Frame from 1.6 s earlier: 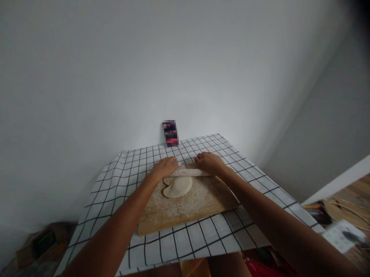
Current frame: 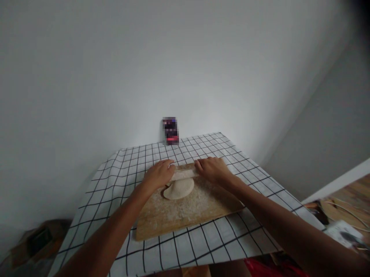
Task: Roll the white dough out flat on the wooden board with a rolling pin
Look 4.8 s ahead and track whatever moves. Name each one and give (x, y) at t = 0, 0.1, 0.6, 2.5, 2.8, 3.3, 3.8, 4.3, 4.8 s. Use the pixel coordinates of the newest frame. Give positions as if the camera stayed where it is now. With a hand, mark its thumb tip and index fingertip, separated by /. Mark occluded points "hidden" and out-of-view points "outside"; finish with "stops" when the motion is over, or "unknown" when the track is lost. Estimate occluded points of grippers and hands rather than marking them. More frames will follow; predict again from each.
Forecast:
right hand: (196, 161)/(200, 169) (197, 163)/(201, 170) (197, 164)/(196, 166) (197, 161)/(199, 168) (198, 165)/(199, 169) (196, 155)/(196, 161) (196, 160)/(198, 166) (194, 167)/(195, 168) (192, 157)/(195, 164)

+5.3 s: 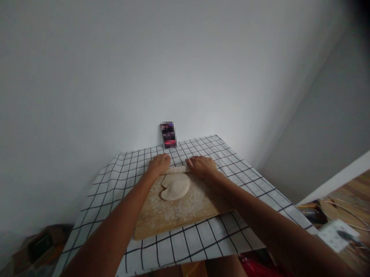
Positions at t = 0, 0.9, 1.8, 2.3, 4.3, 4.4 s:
wooden rolling pin: (180, 169) (180, 177) (184, 178) (184, 176) stops
right hand: (187, 159)/(191, 165) (186, 175)/(197, 182) (195, 170)/(196, 173) (192, 166)/(199, 174) (194, 160)/(195, 165) (194, 159)/(195, 164)

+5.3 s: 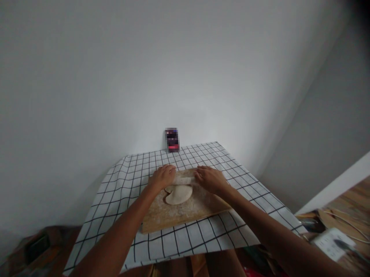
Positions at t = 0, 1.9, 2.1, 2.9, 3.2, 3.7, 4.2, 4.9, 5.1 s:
wooden rolling pin: (184, 181) (185, 177) (185, 180) (185, 176) (184, 177) (202, 154) (203, 153) (206, 153) (207, 152)
white dough: (179, 192) (179, 191) (179, 192) (179, 191) (178, 192) (180, 188) stops
right hand: (195, 172)/(196, 175) (196, 168)/(196, 172) (196, 173)/(198, 178) (195, 166)/(196, 171) (191, 178)/(191, 173) (206, 165)/(205, 165) (210, 164)/(208, 167) (208, 165)/(211, 172) (209, 164)/(212, 172)

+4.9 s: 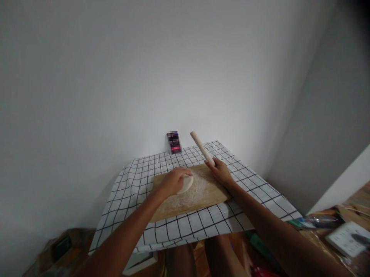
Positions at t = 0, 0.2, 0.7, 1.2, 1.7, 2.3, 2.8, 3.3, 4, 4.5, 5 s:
wooden rolling pin: (203, 151) (205, 149) (206, 148) (207, 148) (181, 180) (183, 181) (189, 189) (184, 176) (189, 185) (184, 184) (189, 186)
white dough: (182, 183) (183, 182) (181, 188) (182, 186) (181, 191) (184, 190) (185, 185) (183, 189) (184, 184) (182, 186) (185, 184)
left hand: (183, 179)/(193, 177) (196, 182)/(198, 180) (188, 165)/(183, 176) (188, 182)/(189, 172) (159, 174)/(162, 168) (173, 182)/(174, 175) (179, 186)/(178, 175) (172, 176)/(172, 173) (179, 181)/(177, 174) (173, 179)/(173, 175) (177, 182)/(175, 175)
right hand: (206, 161)/(210, 168) (206, 160)/(211, 168) (207, 159)/(212, 167) (208, 159)/(212, 167) (192, 182)/(204, 179) (188, 172)/(189, 175) (195, 177)/(191, 175) (188, 170)/(198, 177) (194, 173)/(191, 171) (190, 168)/(192, 171) (195, 172)/(192, 171)

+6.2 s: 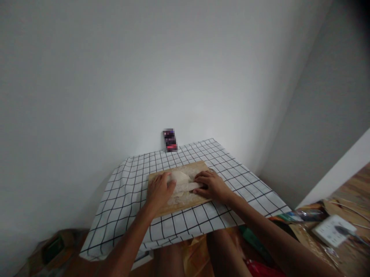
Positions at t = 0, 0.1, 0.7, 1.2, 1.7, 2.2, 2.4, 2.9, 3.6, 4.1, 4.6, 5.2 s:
wooden rolling pin: (181, 189) (181, 189) (180, 192) (180, 192) (181, 178) (184, 178) (185, 179) (184, 185) stops
left hand: (173, 180)/(171, 174) (174, 180)/(171, 174) (177, 172)/(176, 170) (178, 167)/(178, 167) (171, 170)/(174, 167) (172, 173)/(172, 166) (173, 174)/(172, 166) (175, 182)/(173, 173) stops
right hand: (193, 191)/(193, 183) (193, 191)/(194, 185) (194, 194)/(193, 187) (194, 193)/(194, 188) (190, 179)/(196, 180) (191, 166)/(191, 170) (192, 168)/(191, 171) (192, 173)/(191, 174) (193, 175)/(190, 175) (190, 171)/(189, 173) (192, 173)/(190, 173) (188, 189)/(196, 183)

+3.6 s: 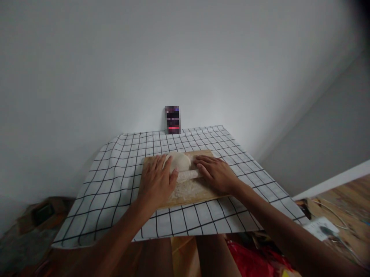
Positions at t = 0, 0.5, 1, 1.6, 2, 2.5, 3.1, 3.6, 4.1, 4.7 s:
wooden rolling pin: (186, 175) (185, 174) (186, 174) (185, 175) (185, 169) (183, 175) (183, 173) (176, 182) (182, 181) (179, 168)
left hand: (177, 171)/(172, 159) (176, 169)/(172, 158) (177, 169)/(174, 158) (174, 171)/(175, 160) (175, 152)/(176, 145) (171, 159)/(174, 151) (173, 156)/(172, 148) (165, 168)/(166, 156) (163, 176)/(165, 165) (162, 165)/(163, 153)
right hand: (198, 167)/(193, 164) (195, 161)/(192, 162) (196, 163)/(193, 163) (190, 181)/(199, 174) (191, 170)/(201, 175) (190, 182)/(190, 172) (191, 175)/(191, 170) (192, 193)/(184, 181) (196, 168)/(202, 179) (186, 154)/(194, 162)

